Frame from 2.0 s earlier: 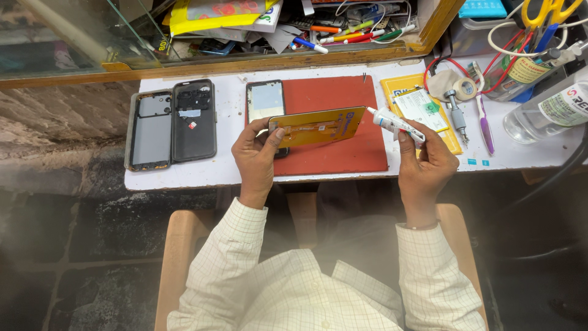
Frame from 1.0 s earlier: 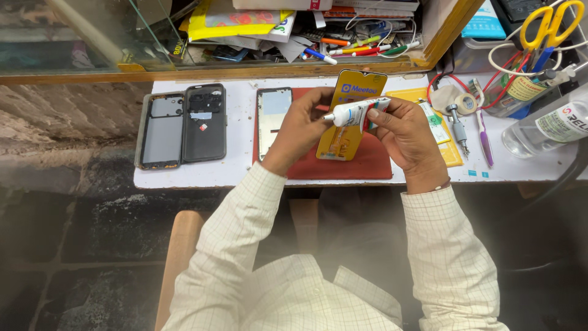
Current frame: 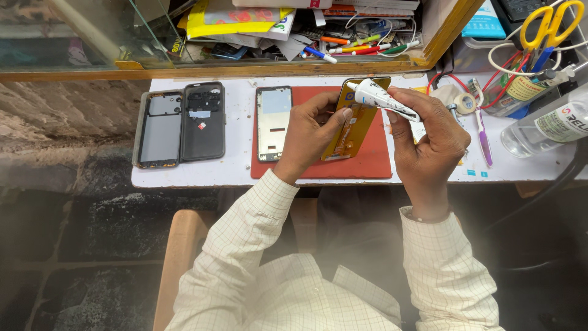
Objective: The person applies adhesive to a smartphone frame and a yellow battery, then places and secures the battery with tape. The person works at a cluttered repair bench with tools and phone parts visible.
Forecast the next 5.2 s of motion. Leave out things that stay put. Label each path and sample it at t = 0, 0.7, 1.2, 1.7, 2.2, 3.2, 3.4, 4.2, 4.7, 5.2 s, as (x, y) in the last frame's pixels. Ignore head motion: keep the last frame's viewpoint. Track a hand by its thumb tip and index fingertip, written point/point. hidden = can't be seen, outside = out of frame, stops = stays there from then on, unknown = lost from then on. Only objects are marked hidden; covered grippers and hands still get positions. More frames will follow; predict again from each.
yellow-backed phone display panel: (352, 121) (351, 120) (351, 120) (351, 120) (341, 119) (322, 137) stops
white glue tube: (382, 98) (388, 96) (384, 96) (388, 96) (420, 119) (303, 181) (251, 178) (275, 155) (302, 163) (303, 163)
small white glue cap: hidden hidden hidden hidden hidden hidden hidden (284, 73) (311, 108) (314, 108)
right hand: (389, 107)/(397, 92) (395, 104)/(401, 93) (390, 105)/(398, 90) (393, 103)/(402, 90) (436, 132)/(436, 113) (322, 194)/(319, 181) (305, 144)/(303, 137) (289, 76)/(284, 66) (318, 107)/(315, 98) (320, 107)/(317, 98)

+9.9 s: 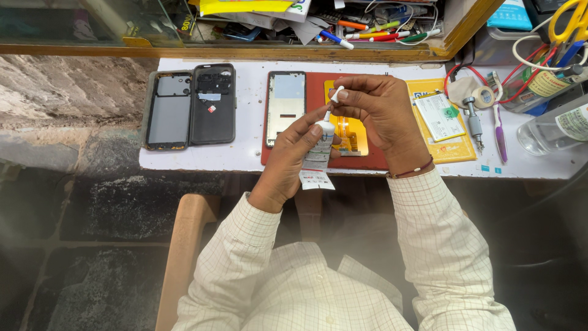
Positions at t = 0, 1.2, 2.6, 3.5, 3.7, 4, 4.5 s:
small white glue cap: (337, 94) (346, 98) (345, 100) (345, 99) (345, 99) (341, 103) (336, 123)
left hand: (319, 127)/(330, 109) (317, 129)/(332, 114) (322, 131)/(337, 116) (322, 130)/(338, 115) (323, 131)/(338, 116) (325, 133)/(338, 118) (324, 131)/(327, 119)
right hand: (344, 93)/(340, 83) (351, 99)/(347, 86) (350, 100)/(348, 89) (351, 99)/(347, 89) (350, 100)/(347, 88) (345, 103)/(344, 91) (339, 116)/(340, 114)

